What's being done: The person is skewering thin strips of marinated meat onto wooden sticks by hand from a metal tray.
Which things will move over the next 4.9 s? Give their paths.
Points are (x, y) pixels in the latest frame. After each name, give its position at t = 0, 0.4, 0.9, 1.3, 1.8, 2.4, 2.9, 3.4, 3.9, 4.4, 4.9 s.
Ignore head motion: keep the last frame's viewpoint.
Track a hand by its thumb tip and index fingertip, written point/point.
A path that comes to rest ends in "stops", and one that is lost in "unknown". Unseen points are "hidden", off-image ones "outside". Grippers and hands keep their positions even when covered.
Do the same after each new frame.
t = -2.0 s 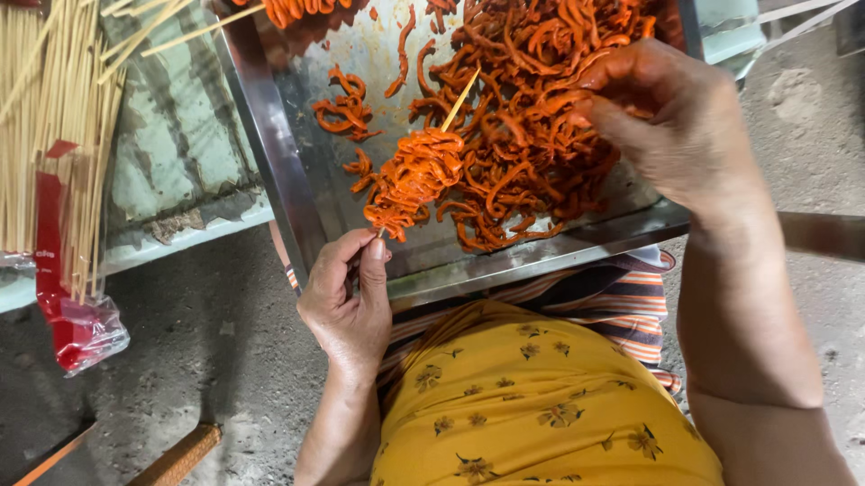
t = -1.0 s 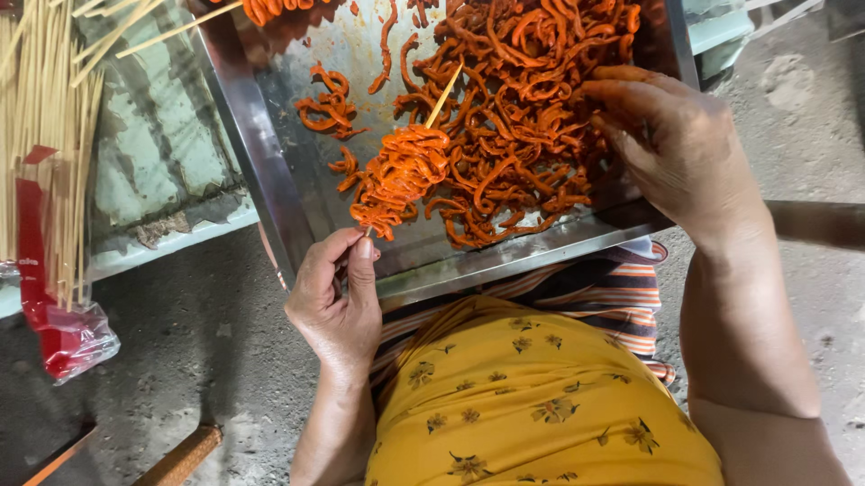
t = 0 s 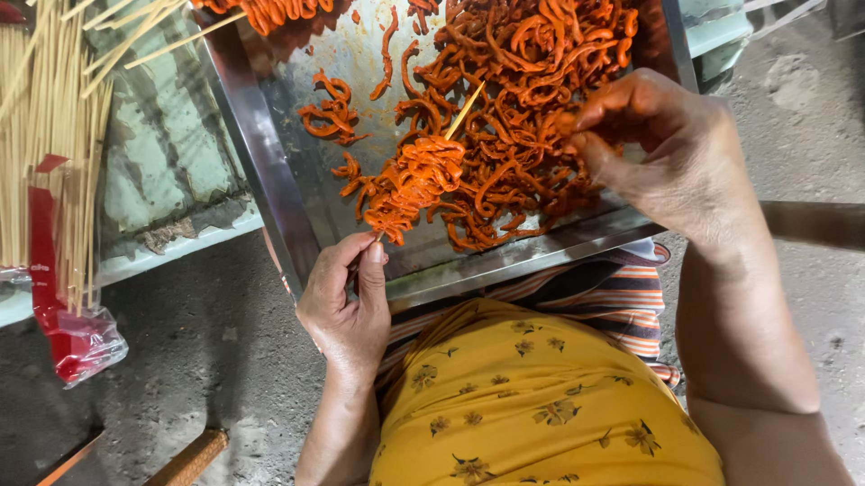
wooden skewer threaded with orange meat: (416, 181) (421, 184) (455, 211) (453, 206) (450, 213) (446, 206) (443, 205) (445, 206) (451, 207) (433, 199) (452, 204)
long orange meat strip: (568, 128) (573, 119) (543, 129) (539, 133) (537, 138) (529, 132) (529, 130) (525, 127) (522, 142) (504, 138) (539, 128)
left hand: (378, 245)/(370, 237) (380, 248)/(373, 239) (402, 269)/(387, 256) (403, 266)/(391, 252) (393, 268)/(384, 257) (393, 265)/(383, 252) (391, 266)/(381, 253) (392, 264)/(381, 251) (400, 268)/(387, 258) (384, 265)/(369, 252) (400, 263)/(389, 250)
right hand: (574, 136)/(581, 122) (593, 116)/(573, 101) (568, 108)/(564, 87) (561, 118)/(544, 97) (549, 125)/(542, 110) (552, 112)/(551, 104) (550, 117)/(549, 93) (550, 132)/(551, 111) (545, 133)/(541, 117) (539, 178)/(543, 153) (587, 107)/(593, 92)

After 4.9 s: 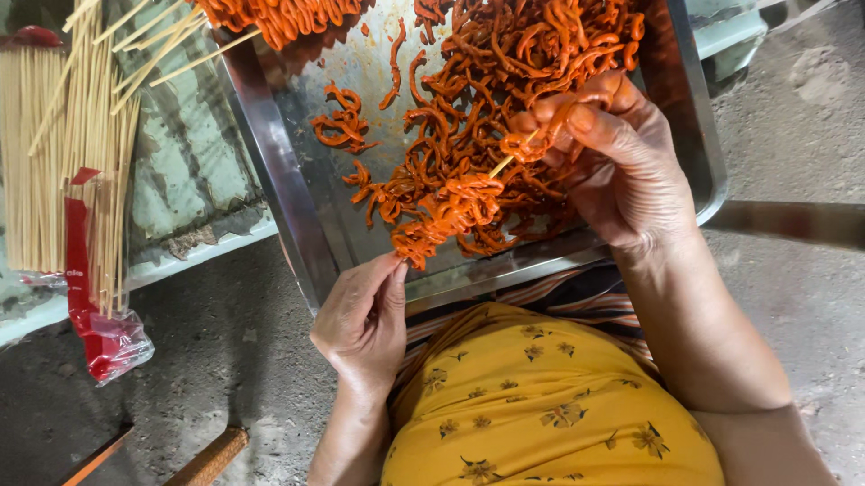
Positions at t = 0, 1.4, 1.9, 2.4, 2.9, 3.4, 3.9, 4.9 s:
wooden skewer threaded with orange meat: (453, 211) (447, 206) (449, 204) (479, 203) (487, 195) (515, 175) (645, 154) (459, 178)
metal tray of marinated meat: (466, 123) (466, 123) (466, 123) (466, 123) (466, 123) (478, 108) (515, 114) (395, 140)
long orange meat strip: (538, 136) (518, 137) (519, 142) (556, 148) (542, 148) (566, 132) hidden hidden
left hand: (403, 268)/(392, 256) (398, 263)/(385, 253) (402, 263)/(390, 252) (417, 265)/(408, 250) (422, 257)/(410, 249) (321, 300)/(312, 270) (471, 326)/(436, 259) (301, 301)/(250, 287)
right hand: (585, 115)/(590, 101) (562, 118)/(548, 89) (544, 129)/(546, 108) (583, 130)/(590, 119) (560, 138)/(570, 122) (589, 120)/(588, 109) (629, 85)/(636, 75) (513, 128)/(522, 115)

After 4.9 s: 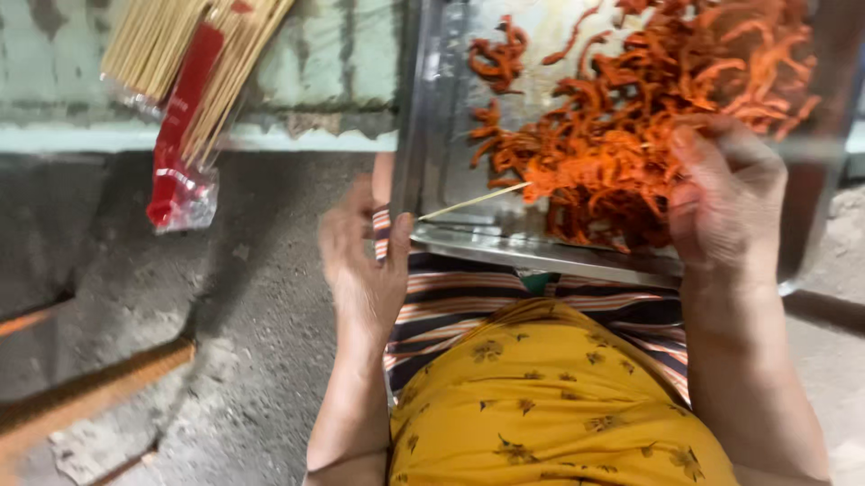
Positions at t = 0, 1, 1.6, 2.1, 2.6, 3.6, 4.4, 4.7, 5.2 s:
wooden skewer threaded with orange meat: (595, 165) (603, 165) (605, 176) (605, 183) (598, 178) stops
metal tray of marinated meat: (615, 94) (738, 78) stops
long orange meat strip: hidden (669, 129) (680, 143) (672, 147) (668, 136) (670, 139) (665, 137) (653, 143) (645, 148)
left hand: (399, 227)/(360, 195) (515, 225)/(515, 212) (510, 227)/(511, 215) (514, 230)/(515, 218) (501, 239)/(503, 225) (510, 230)/(510, 216) (502, 232)/(502, 216) (506, 234)/(506, 215) (510, 239)/(512, 220)
right hand: (681, 133)/(687, 125) (668, 178)/(677, 136) (748, 138)/(747, 136) (725, 139)/(714, 128) (703, 150)/(717, 125) (715, 135)/(723, 117) (705, 144)/(723, 120) (700, 144)/(696, 128) (686, 151)/(686, 134)

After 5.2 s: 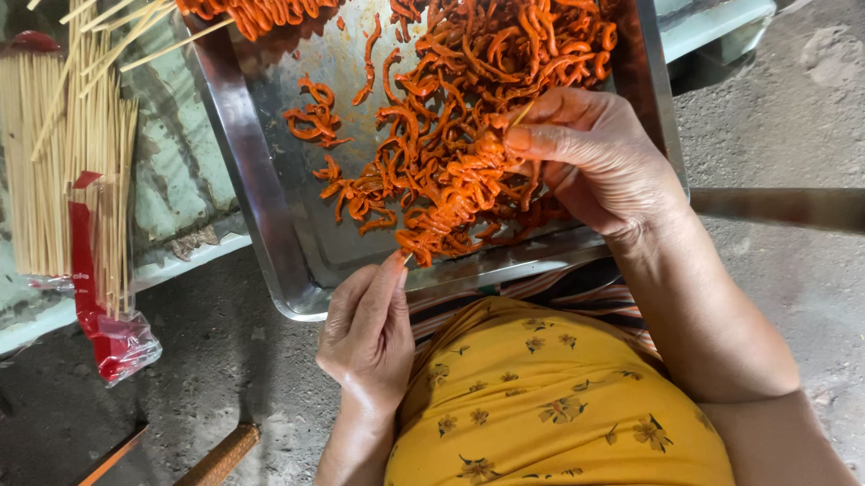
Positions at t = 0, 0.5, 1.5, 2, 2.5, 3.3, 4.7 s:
long orange meat strip: (495, 146) (500, 139) (497, 119) (492, 134) (498, 146) (489, 136) (486, 135)
left hand: (407, 277)/(396, 263) (411, 275)/(399, 262) (408, 275)/(396, 261) (402, 281)/(391, 265) (399, 282)/(388, 267) (391, 279)/(381, 266) (393, 266)/(384, 255)
right hand: (532, 136)/(531, 115) (548, 107)/(534, 103) (551, 106)/(553, 92) (538, 120)/(536, 102) (559, 88)/(526, 64) (539, 129)/(529, 97) (548, 131)/(537, 86)

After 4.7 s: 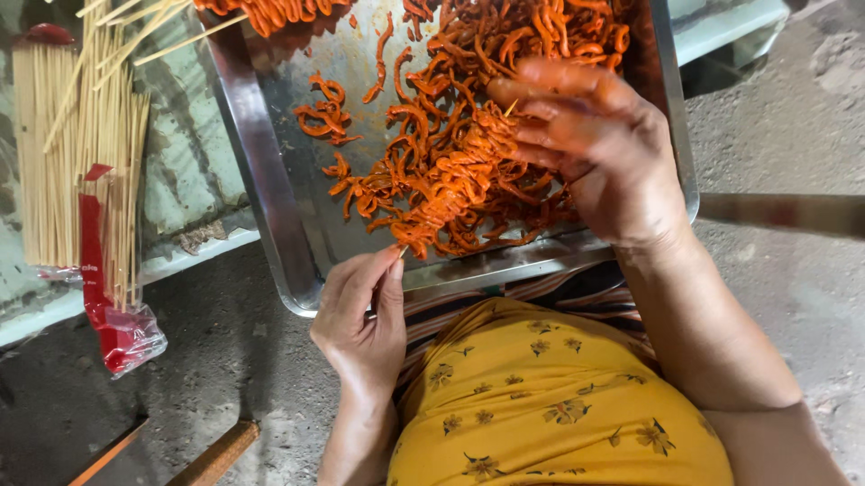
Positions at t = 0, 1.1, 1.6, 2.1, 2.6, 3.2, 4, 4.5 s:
wooden skewer threaded with orange meat: (457, 182) (457, 167) (383, 128) (383, 133) (384, 136) (379, 128) (381, 127) (393, 131)
left hand: (398, 262)/(389, 251) (404, 245)/(396, 235) (354, 233)/(346, 221) (354, 231)/(347, 219) (356, 233)/(347, 219) (351, 232)/(343, 221) (351, 233)/(343, 222) (360, 231)/(353, 218)
right hand: (557, 129)/(547, 83) (546, 168)/(537, 116) (568, 149)/(566, 134) (477, 195)/(483, 182) (547, 146)/(545, 142) (620, 103)/(619, 82) (567, 162)/(543, 145) (605, 117)/(625, 72)

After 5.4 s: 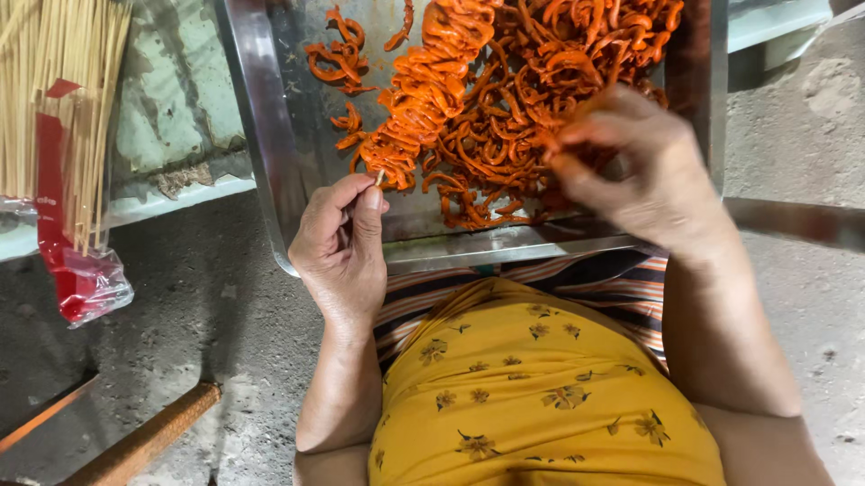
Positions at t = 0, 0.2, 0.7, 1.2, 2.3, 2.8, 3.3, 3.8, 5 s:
wooden skewer threaded with orange meat: (430, 89) (421, 90) (420, 91) (426, 94) (437, 101) (450, 101) (506, 145) (512, 150) (507, 163)
thin orange meat strip: (551, 142) (597, 124) (598, 137) (567, 147) (588, 131) (560, 152) (594, 99) (577, 89) (568, 108)
left hand: (375, 196)/(369, 181) (374, 195)/(366, 182) (371, 197)/(366, 183) (376, 198)/(369, 185) (382, 199)/(377, 185) (386, 201)/(380, 187) (418, 217)/(412, 202) (423, 219)/(416, 206) (427, 246)/(418, 230)
right hand: (556, 164)/(557, 145) (627, 118)/(614, 105) (644, 132)/(621, 121) (589, 152)/(589, 54) (603, 137)/(598, 110) (592, 187)/(573, 135) (644, 96)/(641, 90) (622, 89)/(621, 71) (602, 101)/(603, 71)

